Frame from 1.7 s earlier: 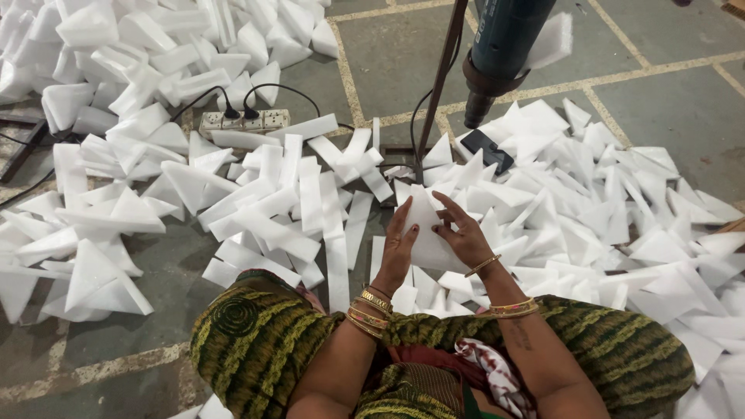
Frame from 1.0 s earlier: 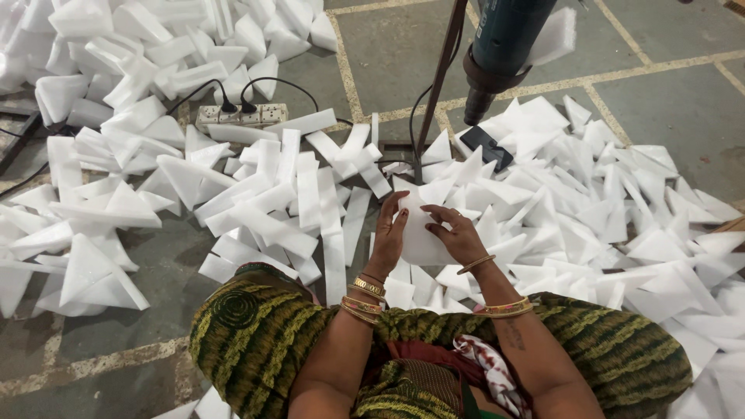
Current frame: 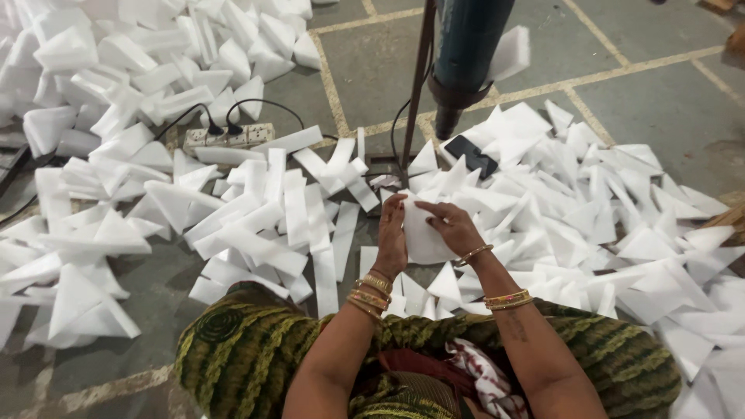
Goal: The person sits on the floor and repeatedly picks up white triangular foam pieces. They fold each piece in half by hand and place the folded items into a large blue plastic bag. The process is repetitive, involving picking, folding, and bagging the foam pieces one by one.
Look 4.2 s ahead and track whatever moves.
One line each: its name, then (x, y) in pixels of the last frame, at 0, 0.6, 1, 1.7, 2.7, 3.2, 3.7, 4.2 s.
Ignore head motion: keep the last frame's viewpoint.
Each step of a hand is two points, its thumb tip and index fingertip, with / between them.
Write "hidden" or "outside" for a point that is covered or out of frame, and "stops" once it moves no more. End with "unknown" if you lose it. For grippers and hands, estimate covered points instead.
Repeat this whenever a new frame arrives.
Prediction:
white folded foam corner piece: (425, 233) (386, 233) (405, 239) (429, 225) (426, 233) (404, 247) (391, 256) (389, 257)
left hand: (401, 207)/(405, 198) (360, 221)/(374, 212) (393, 238)/(386, 212) (407, 206)/(409, 185) (404, 217)/(406, 193) (374, 227)/(379, 200) (358, 216)/(367, 198) (361, 219)/(368, 196)
right hand: (428, 222)/(418, 203) (411, 251)/(400, 252) (419, 234)/(423, 212) (440, 217)/(436, 198) (433, 224)/(430, 207) (412, 239)/(404, 224) (398, 251)/(384, 226) (400, 253)/(376, 227)

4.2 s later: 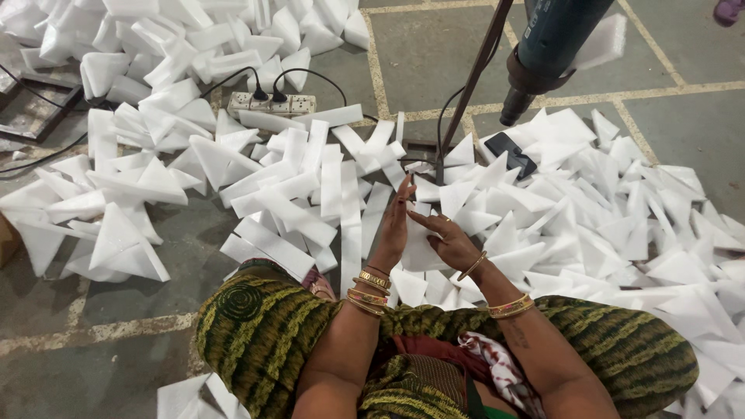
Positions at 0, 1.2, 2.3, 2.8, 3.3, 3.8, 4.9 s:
white folded foam corner piece: (420, 242) (424, 194) hidden hidden hidden hidden hidden
white foam strip: (352, 256) hidden hidden (353, 223) (345, 200) (368, 206) (428, 203)
white foam triangle: hidden (448, 270) (448, 270) (458, 256) (451, 238) (450, 220) (583, 292)
left hand: (399, 200)/(407, 178) (388, 206)/(389, 180) (345, 219)/(338, 214) (355, 244)/(337, 241) (342, 209)/(344, 211) (361, 227)/(352, 222) (437, 230)/(432, 178)
right hand: (430, 240)/(410, 211) (463, 199)/(467, 192) (428, 229)/(431, 222) (463, 290)/(467, 263) (455, 279)/(466, 244) (440, 236)/(449, 222) (469, 207)/(469, 195)

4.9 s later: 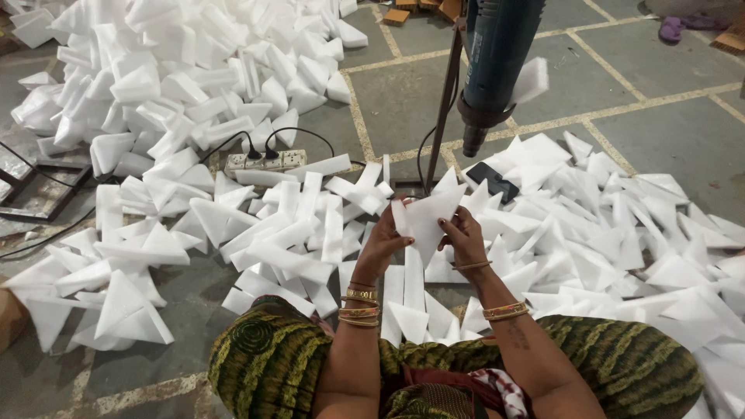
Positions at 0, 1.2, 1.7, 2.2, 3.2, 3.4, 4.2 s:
white foam strip: (400, 219) (392, 264) (403, 270) (384, 237) (388, 219) (400, 221) (446, 159)
white foam triangle: (432, 221) (403, 224) (411, 220) (395, 218) (403, 210) (415, 203) (483, 119)
left hand: (414, 242)/(404, 197) (388, 216)/(391, 207) (386, 230)/(393, 219) (367, 225)/(370, 217) (385, 217)/(382, 203) (389, 217)/(392, 203) (435, 151)/(439, 132)
right hand: (442, 219)/(441, 210) (423, 235)/(416, 214) (423, 232)/(422, 215) (407, 237)/(413, 237) (420, 232)/(422, 236) (428, 231)/(430, 236) (476, 174)/(481, 186)

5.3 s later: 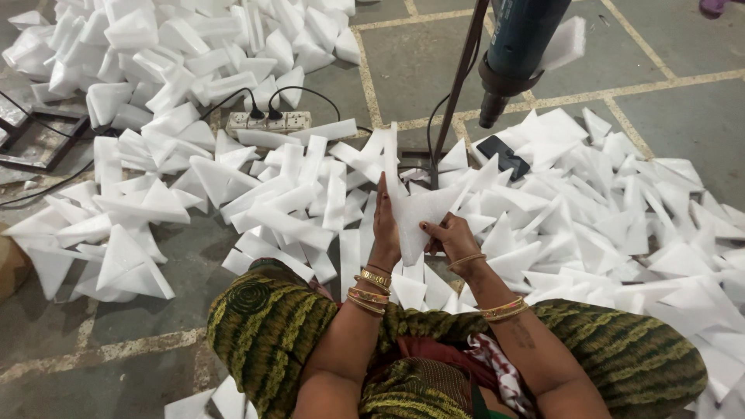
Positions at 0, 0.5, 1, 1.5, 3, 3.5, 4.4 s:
white foam strip: (395, 196) (392, 233) (382, 220) (373, 218) (407, 216) (409, 192) (407, 202)
white foam triangle: (420, 218) (427, 207) (388, 192) (374, 193) (399, 180) (422, 171) (420, 171)
white foam triangle: (407, 291) (407, 291) hidden hidden (450, 182) (418, 212) (420, 218)
left hand: (384, 197)/(386, 176) (394, 205)/(405, 203) (377, 204)/(369, 198) (366, 205)/(358, 203) (401, 200)/(386, 193) (404, 199)/(401, 183) (402, 195)/(397, 182)
right hand: (423, 223)/(424, 225) (440, 211)/(435, 196) (421, 303)/(393, 295) (433, 276)/(405, 262) (444, 208)/(445, 184) (427, 225)/(434, 202) (426, 226)/(424, 214)

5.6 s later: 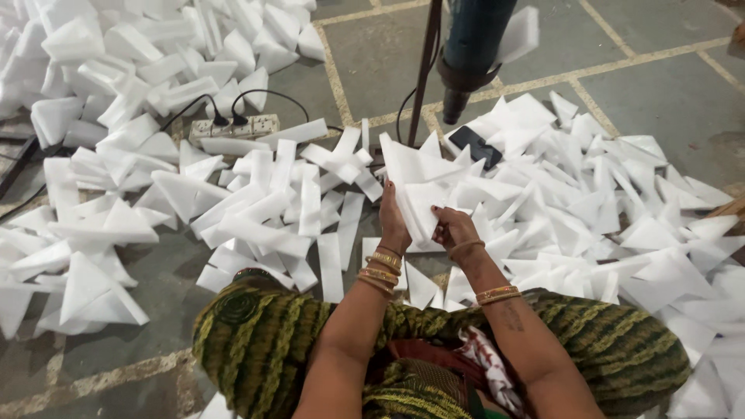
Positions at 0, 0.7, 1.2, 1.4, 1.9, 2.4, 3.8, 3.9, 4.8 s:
white foam strip: (399, 193) (422, 159) (385, 212) (381, 212) (399, 222) (381, 214) (430, 200) (433, 191) (402, 228)
white foam triangle: (413, 164) (432, 124) (393, 177) (390, 177) (388, 179) (386, 182) (439, 162) (442, 156) hidden
white foam triangle: (426, 207) (451, 168) (412, 219) (409, 218) (414, 218) (419, 217) (450, 210) (454, 200) (420, 229)
left hand: (390, 184)/(404, 174) (418, 148)/(418, 129) (377, 201)/(375, 183) (377, 205)/(367, 187) (384, 207)/(404, 201) (362, 196)/(347, 177) (420, 192)/(428, 173) (425, 179)/(432, 160) (404, 226)/(392, 195)
right hand: (435, 207)/(436, 217) (459, 171)/(463, 182) (418, 222)/(414, 224) (412, 225)/(411, 229) (453, 208)/(459, 179) (429, 222)/(435, 196) (454, 206)/(457, 181) (460, 192)/(461, 169) (420, 221)/(415, 194)

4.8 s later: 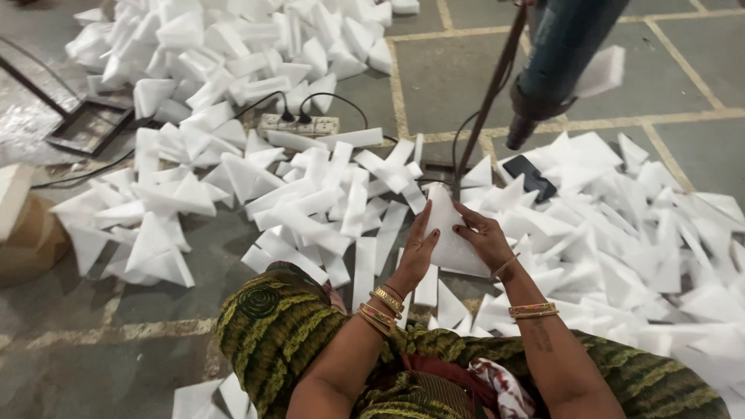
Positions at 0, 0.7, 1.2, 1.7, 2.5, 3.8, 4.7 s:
white foam strip: (436, 235) (395, 238) (386, 246) (398, 242) (441, 238) (430, 244) (405, 248)
white foam triangle: (454, 239) (417, 240) (406, 249) (418, 245) (458, 242) (449, 248) (425, 249)
left hand: (438, 232)/(432, 201) (283, 213)/(272, 198) (21, 335)/(8, 340) (300, 229)/(313, 211) (436, 223)/(438, 206) (427, 210)/(428, 195) (367, 213)/(349, 190)
right hand: (455, 231)/(455, 204) (422, 231)/(420, 206) (409, 238)/(408, 221) (422, 233)/(419, 218) (466, 228)/(464, 217) (450, 244)/(451, 225) (433, 245)/(434, 242)

